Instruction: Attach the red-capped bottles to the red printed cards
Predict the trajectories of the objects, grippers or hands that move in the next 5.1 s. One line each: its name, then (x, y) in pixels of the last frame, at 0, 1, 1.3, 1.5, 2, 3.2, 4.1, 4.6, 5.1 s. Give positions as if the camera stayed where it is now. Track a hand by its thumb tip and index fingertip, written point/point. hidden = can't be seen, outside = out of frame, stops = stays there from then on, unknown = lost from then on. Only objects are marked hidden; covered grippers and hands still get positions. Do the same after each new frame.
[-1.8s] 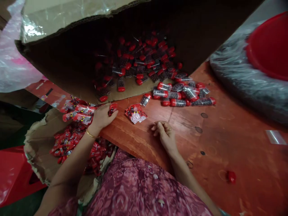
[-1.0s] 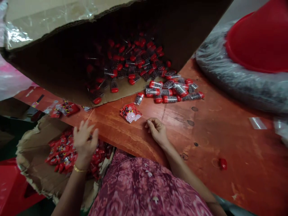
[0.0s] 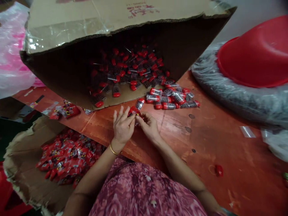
red printed card sleeve: (135, 114) (142, 114) (138, 112) (137, 113) (141, 117) (144, 124) (146, 120) (150, 118) (148, 117)
red-capped clear bottle: (165, 106) (165, 106) (165, 106) (165, 106) (161, 109) (168, 136) (157, 132) (156, 131) (154, 130)
left hand: (133, 118)/(135, 114) (134, 113)/(130, 110) (140, 115)/(137, 121) (138, 113)/(134, 120) (144, 114)/(141, 120) (145, 118)/(142, 123) (151, 125)/(145, 121) stops
right hand: (137, 117)/(138, 115) (146, 114)/(145, 121) (141, 116)/(141, 123) (145, 103)/(145, 104) (161, 121)/(154, 119) (172, 133)/(168, 136) (159, 134)/(156, 134) (157, 133)/(154, 134) (155, 134)/(152, 134)

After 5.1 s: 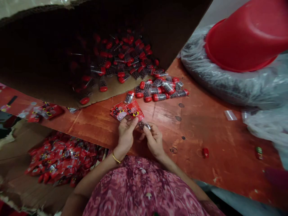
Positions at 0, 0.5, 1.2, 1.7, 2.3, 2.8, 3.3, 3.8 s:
red printed card sleeve: (135, 111) (128, 113) (72, 117) (70, 118) stops
red-capped clear bottle: (143, 124) (135, 121) (72, 117) (70, 118) stops
red printed card sleeve: hidden hidden (123, 115) (123, 115) (123, 112) (136, 112) (132, 117) (133, 119)
red-capped clear bottle: (160, 97) (160, 97) (157, 97) (149, 118) (149, 116) (150, 114) (150, 114) (147, 118)
left hand: (138, 117)/(135, 117) (137, 118)/(139, 123) (77, 121)/(64, 120) (123, 115)/(121, 108) (125, 120)/(127, 118) (136, 118)/(137, 119) (133, 117)/(130, 120) (133, 116)/(130, 119)
right hand: (144, 127)/(142, 127) (138, 126)/(136, 126) (145, 105)/(146, 97) (144, 123)/(146, 117) (134, 118)/(134, 115) (137, 117)/(137, 122) (141, 115)/(138, 118) (149, 120)/(148, 114)

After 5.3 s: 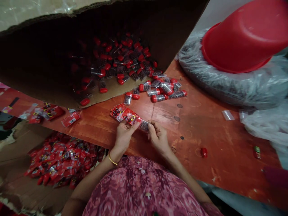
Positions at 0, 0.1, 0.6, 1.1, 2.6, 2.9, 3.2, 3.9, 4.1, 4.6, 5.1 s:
red printed card sleeve: (131, 118) (130, 117) (127, 114) (128, 113) (78, 121) stops
red-capped clear bottle: (143, 125) (142, 125) (137, 124) (135, 124) (78, 121) stops
red printed card sleeve: hidden hidden hidden hidden (121, 113) (121, 113) (121, 113) (128, 112) (131, 110) (135, 115) (138, 114)
red-capped clear bottle: (158, 98) (158, 98) (158, 98) (158, 98) (153, 109) (152, 119) stops
left hand: (140, 122)/(135, 119) (140, 122)/(137, 120) (138, 117)/(139, 117) (132, 117)/(139, 116) (94, 119)/(103, 122) (121, 114)/(122, 109) (122, 114)/(123, 111) (125, 111)/(126, 108) (131, 113)/(129, 108) (137, 118)/(134, 119) (137, 113)/(134, 116)
right hand: (148, 124)/(145, 125) (148, 124)/(144, 124) (141, 124)/(138, 124) (140, 125)/(137, 125) (150, 111)/(153, 104) (149, 123)/(151, 114) (149, 122)/(152, 114) (137, 119)/(135, 114) (136, 113)/(133, 116) (140, 118)/(136, 122) (155, 120)/(157, 114)

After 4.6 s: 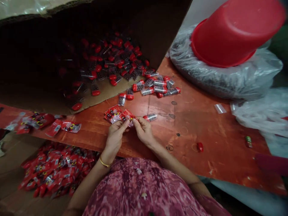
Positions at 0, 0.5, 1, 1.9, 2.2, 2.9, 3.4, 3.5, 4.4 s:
red-capped clear bottle: (150, 118) (149, 119) (150, 125) (149, 126) (145, 127) (144, 129) (146, 130) (145, 129) (139, 126)
left hand: (131, 120)/(129, 121) (132, 115)/(129, 118) (131, 114)/(129, 117) (133, 115)/(131, 118) (133, 115)/(132, 118) (133, 116)/(132, 119) (133, 116)/(132, 122) (134, 116)/(132, 122) (137, 118)/(135, 119)
right hand: (135, 119)/(131, 124) (151, 119)/(153, 113) (152, 128)/(153, 127) (151, 130)/(147, 123) (150, 132)/(143, 126) (149, 132)/(143, 127) (151, 133)/(144, 129) (151, 132)/(143, 129) (141, 130)/(140, 119)

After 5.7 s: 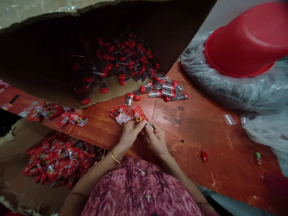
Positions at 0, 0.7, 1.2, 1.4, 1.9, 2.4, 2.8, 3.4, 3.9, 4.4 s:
red printed card sleeve: (139, 115) (123, 114) (66, 122) stops
red-capped clear bottle: (144, 122) (126, 118) (66, 122) stops
red printed card sleeve: hidden hidden (121, 115) (121, 115) (122, 117) (128, 111) (131, 116) (133, 119) (133, 119) (139, 124)
red-capped clear bottle: (146, 88) (146, 88) (141, 101) (148, 114) (150, 116) (152, 119) (152, 119) (149, 122) (150, 124) (148, 135)
left hand: (146, 121)/(145, 127) (129, 118)/(129, 122) (96, 115)/(103, 117) (120, 116)/(119, 110) (118, 114)/(120, 113) (126, 115)/(124, 110) (133, 117)/(131, 121) (132, 115)/(130, 118) (132, 115)/(130, 117) (138, 119)/(135, 123)
right hand: (146, 125)/(143, 126) (132, 123)/(133, 124) (136, 110)/(136, 102) (142, 123)/(143, 114) (140, 125)/(139, 120) (131, 114)/(130, 119) (132, 118)/(132, 125) (155, 122)/(147, 116) (151, 126)/(149, 123) (150, 135)/(147, 135)

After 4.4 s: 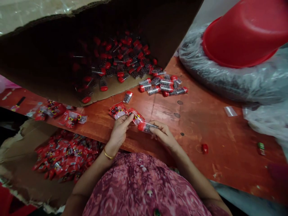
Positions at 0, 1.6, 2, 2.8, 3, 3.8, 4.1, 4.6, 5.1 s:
red printed card sleeve: (136, 117) (130, 106) (131, 105) (65, 117) (69, 121) stops
red-capped clear bottle: (147, 128) (141, 115) (137, 114) (65, 117) (69, 121) stops
red printed card sleeve: hidden hidden hidden (119, 112) (119, 112) (122, 111) (124, 111) (133, 113) (139, 112)
red-capped clear bottle: hidden hidden hidden (165, 85) (160, 101) (158, 112) stops
left hand: (136, 113)/(134, 118) (140, 110)/(140, 113) (139, 111)/(143, 114) (66, 114)/(82, 110) (103, 111)/(106, 113) (120, 110)/(120, 106) (121, 109)/(121, 105) (136, 114)/(137, 116) (141, 110)/(138, 114)
right hand: (148, 128)/(146, 129) (140, 118)/(138, 117) (138, 119)/(138, 120) (157, 87)/(162, 82) (152, 106)/(153, 100) (136, 123)/(132, 121) (130, 119)/(128, 113) (137, 112)/(138, 121) (149, 111)/(147, 117)

